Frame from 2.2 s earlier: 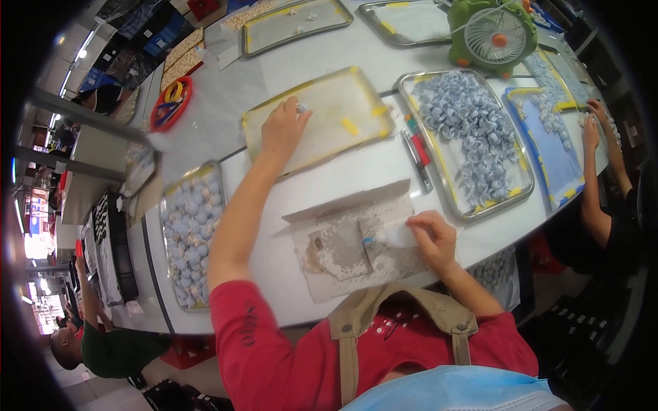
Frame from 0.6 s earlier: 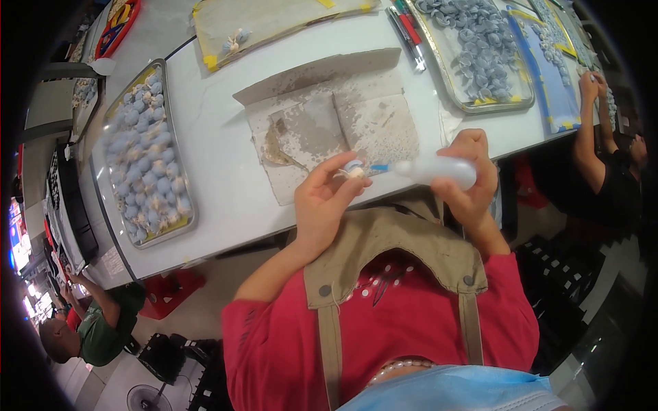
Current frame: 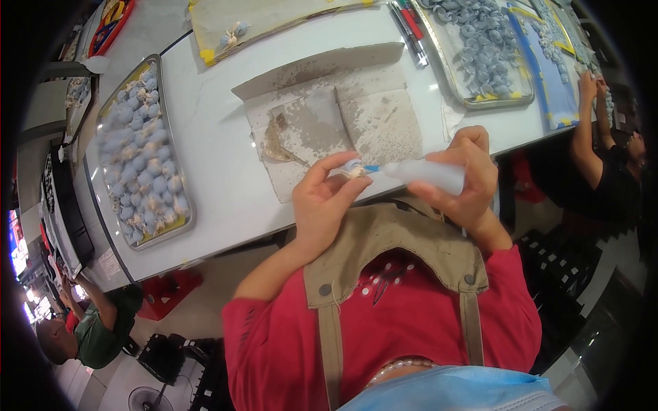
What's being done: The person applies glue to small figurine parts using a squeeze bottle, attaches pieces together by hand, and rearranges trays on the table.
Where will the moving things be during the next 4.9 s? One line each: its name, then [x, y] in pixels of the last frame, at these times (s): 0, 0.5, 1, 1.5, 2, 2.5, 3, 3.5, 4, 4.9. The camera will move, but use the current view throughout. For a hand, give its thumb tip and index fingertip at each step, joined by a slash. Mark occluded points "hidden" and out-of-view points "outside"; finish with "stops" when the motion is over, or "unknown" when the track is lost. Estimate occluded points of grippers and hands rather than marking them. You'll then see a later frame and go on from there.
white squeeze glue bottle with blue tip: [424, 174] [434, 168] [406, 120] [387, 112] stops
small blue and cream figurine: [357, 167] [357, 168] [350, 168] [355, 160] [362, 145] [360, 144] [367, 153] [367, 156] [380, 169] [383, 177]
small blue figurine shell piece: hidden hidden hidden [468, 61] [430, 94] [370, 150] [370, 154] [370, 157] [382, 169] [386, 178]
right hand: [411, 183]/[435, 158] [420, 175]/[443, 156] [406, 124]/[415, 110] [465, 59]/[466, 53] [475, 69]/[469, 54] [386, 149]/[378, 143] [388, 162]/[391, 154] [392, 160]/[397, 156] [389, 178]/[373, 138] [383, 194]/[371, 160]

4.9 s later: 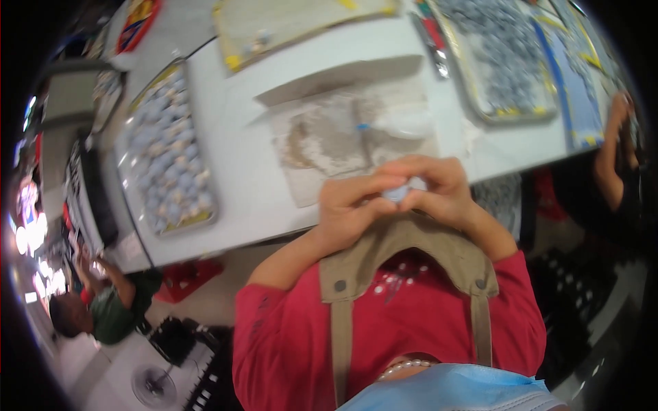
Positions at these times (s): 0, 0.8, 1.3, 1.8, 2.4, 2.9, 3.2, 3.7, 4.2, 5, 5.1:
white squeeze glue bottle with blue tip: [403, 125] [403, 125] [418, 129] [455, 176] [435, 183] [442, 176] [445, 172] [410, 114] stops
small blue and cream figurine: [253, 47] [249, 40] [343, 145] [373, 172] [371, 177] [374, 176] [368, 175] [374, 192] [391, 182] [373, 167] [378, 173]
left hand: [389, 202]/[394, 181] [255, 43]/[246, 29] [337, 150]/[334, 128] [379, 184]/[373, 157] [379, 190]/[371, 163] [380, 185]/[369, 161] [373, 183]/[364, 160] [368, 204]/[372, 177] [387, 191]/[389, 168] [379, 187]/[373, 156] [378, 187]/[373, 157]
right hand: [394, 207]/[385, 174] [419, 128]/[425, 103] [421, 140]/[428, 120] [444, 180]/[464, 160] [423, 188]/[447, 168] unknown

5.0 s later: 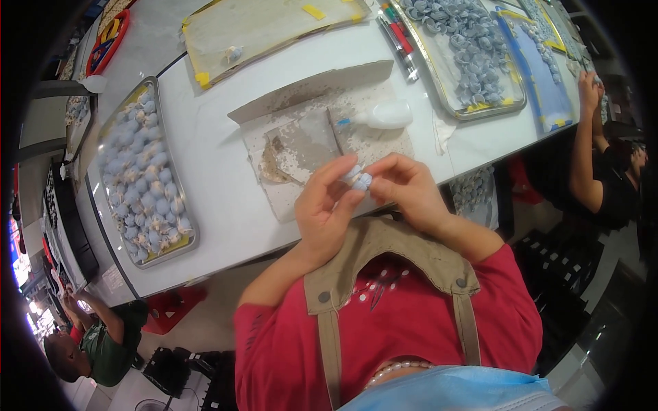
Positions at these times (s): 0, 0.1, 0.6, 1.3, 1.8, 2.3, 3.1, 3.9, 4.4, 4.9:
white squeeze glue bottle with blue tip: [382, 117] [382, 117] [382, 117] [382, 117] [382, 117] [382, 117] [382, 117] [393, 116] [428, 166] [424, 195]
small blue and cream figurine: [352, 175] [357, 180] [363, 180] [372, 190] [377, 206] [376, 202] hidden hidden hidden hidden
small blue and cream figurine: [233, 53] [233, 53] [233, 53] [233, 53] [233, 53] [233, 53] [233, 53] [286, 121] [349, 179] [350, 184]
small blue figurine shell piece: [363, 182] [362, 182] [366, 182] [373, 191] [379, 207] [378, 203] hidden hidden hidden hidden
left hand: [359, 194]/[350, 163] [358, 194]/[350, 165] [369, 193]/[359, 161] [370, 200]/[369, 171] [373, 215]/[378, 193] [372, 212]/[378, 192] [120, 125]/[113, 125] [282, 124]/[281, 102] [354, 192]/[347, 164] [358, 195]/[349, 169]
right hand: [375, 184]/[369, 172] [373, 186]/[373, 172] [381, 189]/[386, 177] [382, 199]/[377, 153] [382, 216]/[366, 183] [383, 212]/[368, 182] [408, 145]/[406, 131] [398, 124]/[404, 97] [418, 169]/[430, 147] [410, 195]/[429, 172]

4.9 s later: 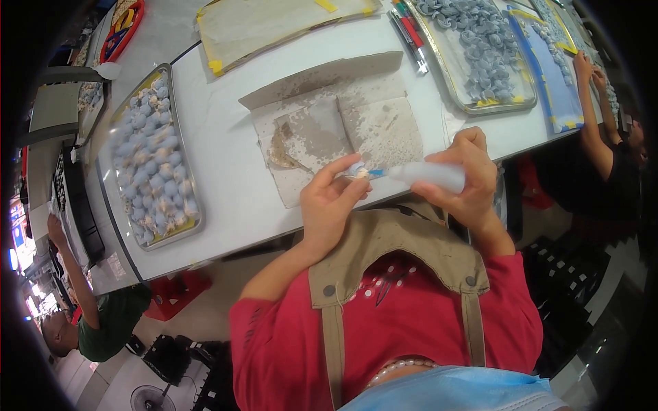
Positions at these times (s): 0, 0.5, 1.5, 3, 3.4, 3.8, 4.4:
white squeeze glue bottle with blue tip: [427, 176] [430, 169] [393, 116] stops
small blue and cream figurine: [357, 172] [358, 170] [358, 193] [362, 165] [362, 168] [370, 171] [379, 187]
small blue figurine shell piece: hidden hidden hidden [365, 168] [365, 169] [372, 172] [381, 188]
left hand: [364, 183]/[357, 157] [360, 178]/[355, 155] [348, 204]/[354, 175] [367, 179]/[361, 149] [364, 179]/[364, 154] [367, 185]/[367, 156] [373, 199]/[381, 177]
right hand: [416, 184]/[436, 161] [421, 177]/[440, 157] [421, 107]/[425, 101] [382, 176]/[382, 163] [383, 171]/[381, 162] [378, 183]/[370, 142] [379, 201]/[368, 166]

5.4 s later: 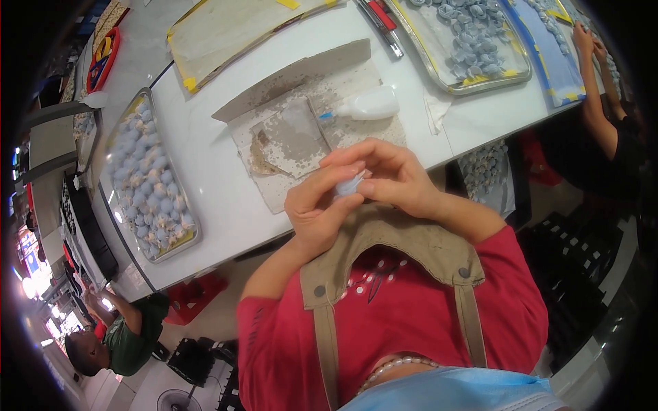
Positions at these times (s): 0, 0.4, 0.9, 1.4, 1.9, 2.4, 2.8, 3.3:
small blue and cream figurine: [350, 185] [337, 180] hidden hidden hidden hidden hidden hidden
small blue figurine shell piece: [352, 186] [339, 180] hidden hidden hidden hidden hidden hidden
left hand: [358, 197]/[354, 170] [340, 190]/[332, 164] [152, 211]/[139, 210] [127, 210]/[120, 206] [108, 138]/[103, 145] [92, 128]/[98, 125] [96, 118]/[98, 116] [90, 129]/[90, 124]
right hand: [364, 189]/[338, 160] [356, 185]/[333, 158] [399, 122]/[392, 107] [416, 71]/[408, 59] [380, 52]/[371, 42] [368, 35]/[362, 26] [354, 31]/[347, 22] [329, 35]/[321, 29]

